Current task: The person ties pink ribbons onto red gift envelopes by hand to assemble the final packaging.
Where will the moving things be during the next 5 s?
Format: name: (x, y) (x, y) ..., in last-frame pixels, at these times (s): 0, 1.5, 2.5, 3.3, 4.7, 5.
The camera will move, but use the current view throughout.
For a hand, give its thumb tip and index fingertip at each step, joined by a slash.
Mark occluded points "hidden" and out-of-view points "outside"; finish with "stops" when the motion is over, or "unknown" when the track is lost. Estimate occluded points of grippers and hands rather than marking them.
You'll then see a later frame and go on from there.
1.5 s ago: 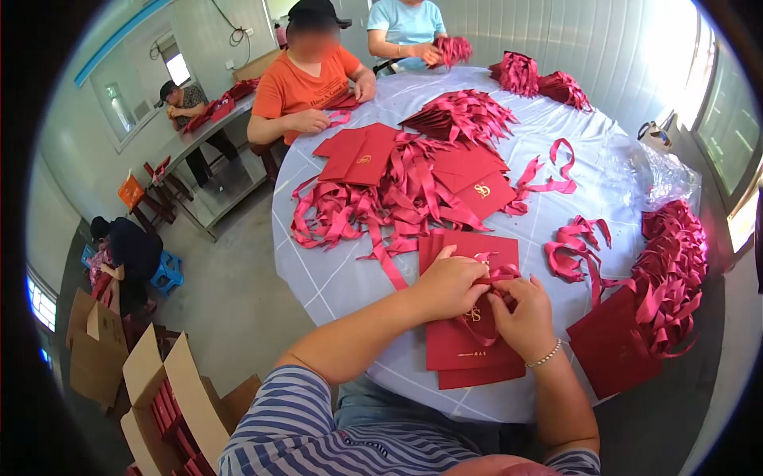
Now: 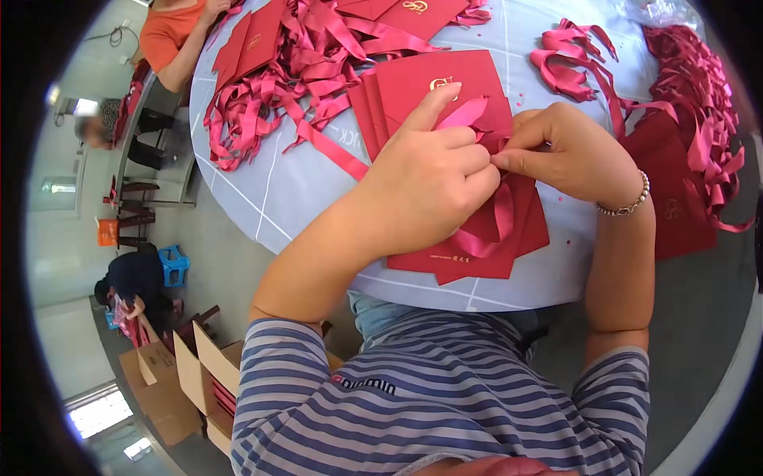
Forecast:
red gift bag with gold logo: (455, 228) (439, 252) (414, 207) (431, 207) (440, 217) (456, 204)
pink satin ribbon: (498, 202) (488, 102) (472, 142) (511, 140) (534, 147) (535, 143)
left hand: (475, 185)/(480, 180) (495, 199)/(488, 200) (441, 96)/(404, 123) (475, 133)/(420, 140) (474, 163)/(429, 154) (479, 151)/(432, 148)
right hand: (502, 161)/(516, 165) (511, 87)/(517, 68) (499, 137)/(511, 139) (538, 148)/(545, 153) (571, 155)/(573, 162) (584, 179)/(638, 150)

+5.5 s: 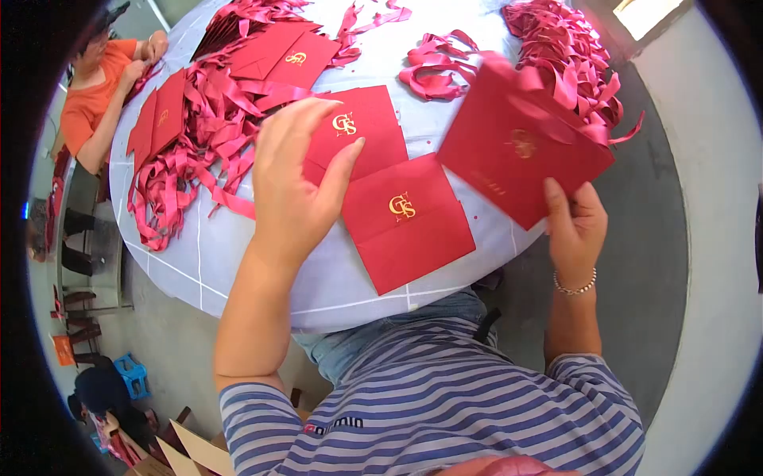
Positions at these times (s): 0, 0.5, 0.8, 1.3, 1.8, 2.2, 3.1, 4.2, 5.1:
red gift bag with gold logo: (405, 223) (409, 227) (382, 225) (342, 201) (340, 205) (346, 203) (344, 196) (340, 188) (343, 200)
pink satin ribbon: (542, 105) (558, 130) (558, 130) hidden hidden hidden hidden hidden hidden
pink satin ribbon: hidden hidden hidden hidden hidden (386, 98) (339, 101) (349, 116) (351, 107)
small bunch of pink ribbons: (439, 64) (439, 64) (439, 64) (431, 55) (402, 80) (400, 74) stops
left hand: (355, 147)/(337, 109) (386, 214)/(370, 172) (368, 190)/(349, 179) (324, 160)/(307, 156) (321, 157)/(305, 161) (330, 170)/(312, 158) (331, 176)/(325, 148) (315, 165)/(308, 148) (322, 161)/(318, 150)
right hand: (544, 185)/(544, 178) (507, 222)/(530, 206) (428, 244)/(441, 200) (422, 92)/(423, 80) (438, 86)/(446, 50) (400, 109)/(397, 98) (339, 151)/(343, 142) (345, 154)/(342, 151) (336, 157)/(337, 153)

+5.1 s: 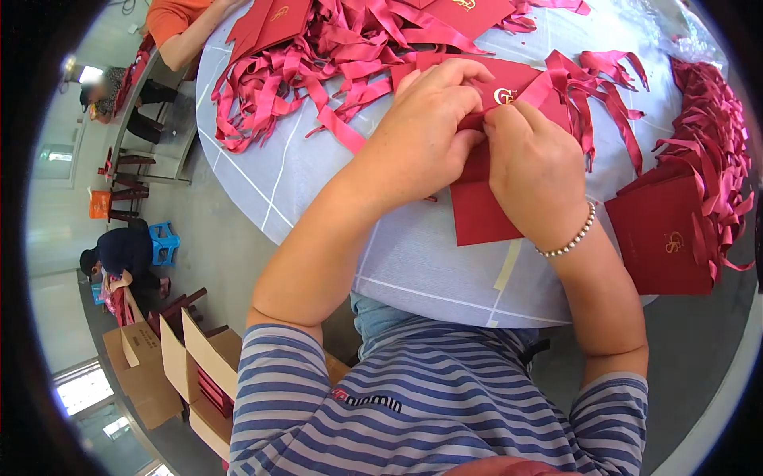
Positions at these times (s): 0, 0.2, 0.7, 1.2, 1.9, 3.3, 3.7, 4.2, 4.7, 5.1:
red gift bag with gold logo: (489, 194) (489, 188) (523, 181) (535, 188) (513, 185) (495, 178) (491, 178) (485, 179) stops
pink satin ribbon: (535, 90) (534, 92) (560, 100) (533, 115) (540, 125) (533, 226) (513, 186) (514, 181) (505, 176) (500, 183)
left hand: (476, 134)/(478, 119) (469, 127)/(469, 112) (492, 140)/(498, 125) (496, 147)/(504, 135) (476, 136)/(459, 119) (492, 131)/(484, 116) (493, 131)/(478, 92) (484, 130)/(469, 110) (486, 125)/(470, 108) (492, 124)/(481, 112)
right hand: (495, 138)/(499, 135) (499, 139)/(498, 130) (540, 120)/(547, 97) (522, 126)/(533, 131) (541, 128)/(541, 108) (594, 188)/(593, 171) (543, 121)/(537, 103) (540, 113)/(528, 103) (522, 123)/(520, 123) (523, 123)/(526, 125)

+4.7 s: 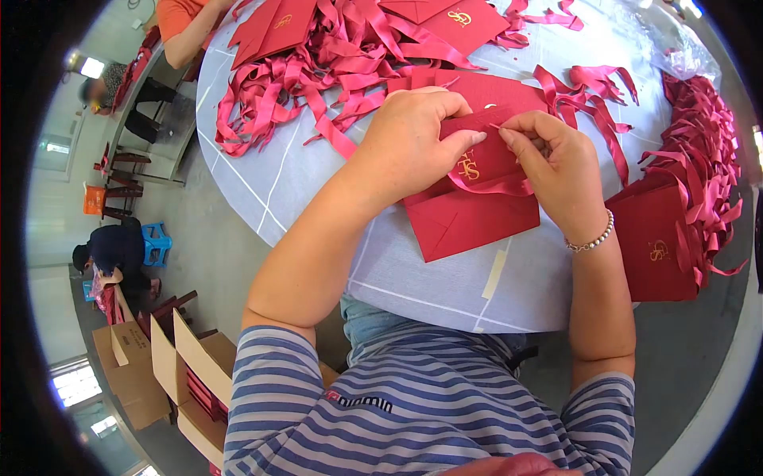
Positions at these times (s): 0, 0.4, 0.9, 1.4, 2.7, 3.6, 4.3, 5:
red gift bag with gold logo: (472, 190) (474, 195) (479, 209) (481, 203) (492, 240) (506, 202) (495, 200) (493, 200)
pink satin ribbon: (491, 187) (486, 193) (494, 210) (501, 219) (530, 147) (498, 116) (498, 115) (487, 105)
pink satin ribbon: hidden hidden hidden hidden hidden (565, 115) (548, 99) (555, 94)
left hand: (474, 138)/(460, 122) (481, 138)/(470, 126) (486, 150)/(489, 141) (479, 150)/(481, 137) (508, 190)/(502, 190) (446, 98)/(446, 86) (461, 162)/(453, 140) (472, 153)/(465, 138)
right hand: (508, 136)/(507, 136) (510, 137)/(513, 139) (512, 139)/(520, 141) (507, 163)/(514, 161) (553, 100)/(538, 113) (572, 124)/(576, 126) (557, 110)/(552, 79) (543, 130)/(554, 123)

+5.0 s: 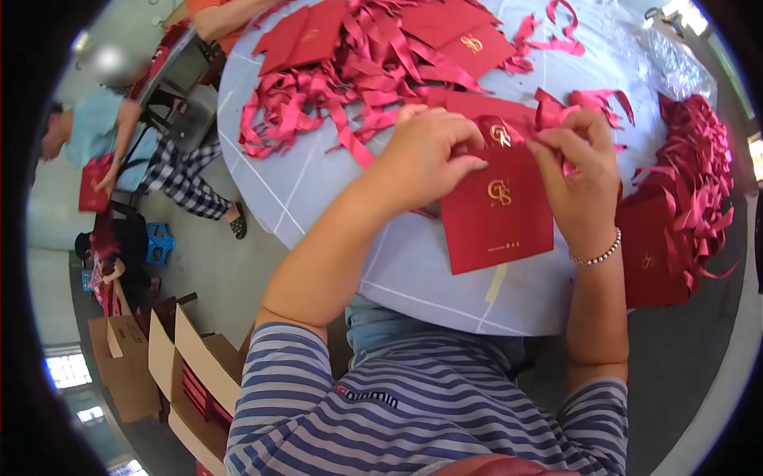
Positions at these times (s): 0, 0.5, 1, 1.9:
red gift bag with gold logo: (496, 207) (505, 192) (487, 180) (485, 187)
pink satin ribbon: (492, 125) (498, 115) (480, 101) (480, 104)
pink satin ribbon: (551, 115) (542, 110) (525, 103) (525, 108)
left hand: (478, 167)/(473, 153) (470, 157)/(469, 138) (457, 140)/(461, 132) (459, 147)/(465, 136)
right hand: (540, 146)/(549, 140) (527, 145)/(538, 148) (500, 148)/(495, 140) (487, 148)/(490, 143)

